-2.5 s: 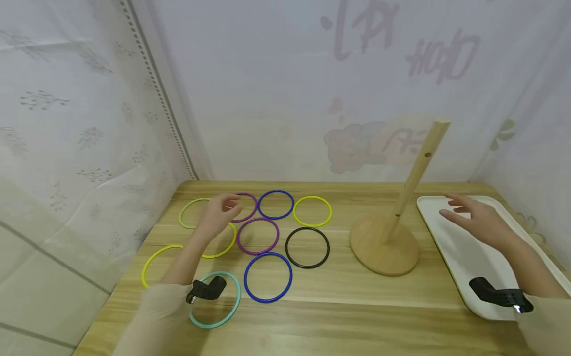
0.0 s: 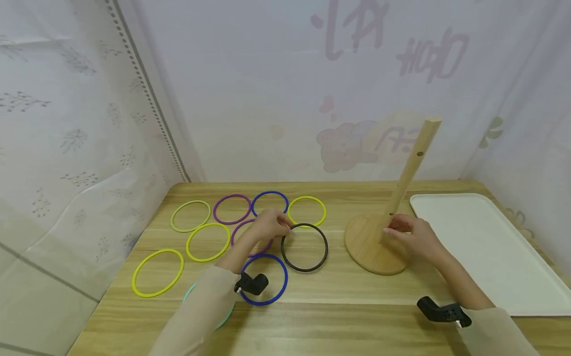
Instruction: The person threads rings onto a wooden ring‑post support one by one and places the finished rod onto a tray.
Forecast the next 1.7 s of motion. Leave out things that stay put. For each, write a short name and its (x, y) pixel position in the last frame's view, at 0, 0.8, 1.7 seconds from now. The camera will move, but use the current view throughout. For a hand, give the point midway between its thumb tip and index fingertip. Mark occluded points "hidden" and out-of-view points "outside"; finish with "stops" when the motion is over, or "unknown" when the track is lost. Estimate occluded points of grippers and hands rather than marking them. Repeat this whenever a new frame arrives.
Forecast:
black ring: (304, 247) (342, 194) (410, 127)
left hand: (285, 232) (317, 179) (374, 112)

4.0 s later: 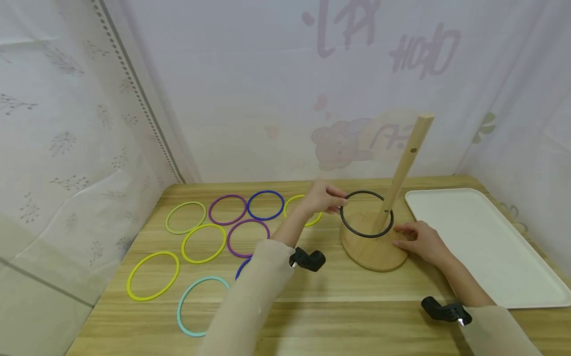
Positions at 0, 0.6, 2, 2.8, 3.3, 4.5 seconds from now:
black ring: (367, 214) (361, 231) stops
yellow ring: (302, 211) (302, 211) (302, 211) (302, 211) (306, 212) (308, 222)
left hand: (343, 201) (339, 218) (298, 209) (284, 215) (282, 215) (286, 208)

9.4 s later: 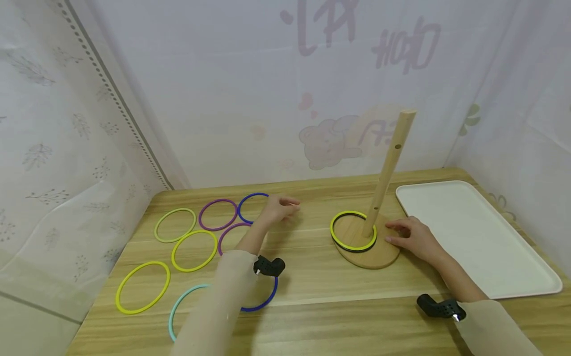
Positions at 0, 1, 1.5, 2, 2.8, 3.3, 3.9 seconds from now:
purple ring: (239, 242) (239, 242) (239, 242) (240, 242) (241, 233) (263, 199) (338, 142)
left hand: (293, 206) (225, 222) (222, 229) (222, 230) (222, 217) (243, 182) (310, 113)

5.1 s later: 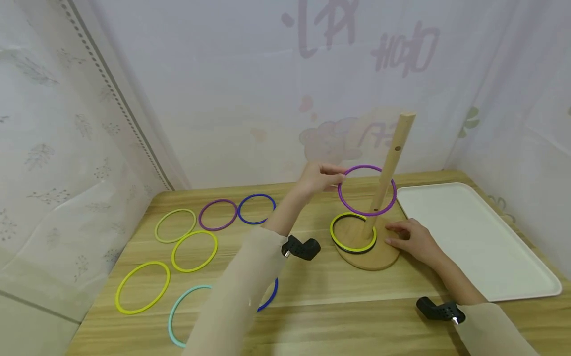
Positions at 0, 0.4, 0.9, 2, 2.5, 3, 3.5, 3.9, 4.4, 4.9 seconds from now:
purple ring: (368, 190) (352, 220) (352, 229) stops
blue ring: (253, 287) (253, 287) (253, 287) (253, 287) (253, 287) (253, 287) (253, 287) (253, 286) (253, 284) (263, 273)
left hand: (341, 174) (330, 207) (330, 217) (327, 217) (292, 218) (253, 247) (240, 264) (238, 267) (238, 266) (246, 254)

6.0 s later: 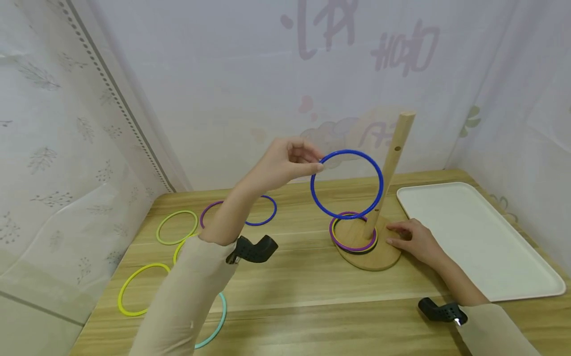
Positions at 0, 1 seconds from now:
blue ring: (347, 184) (380, 142)
left hand: (316, 164) (346, 133)

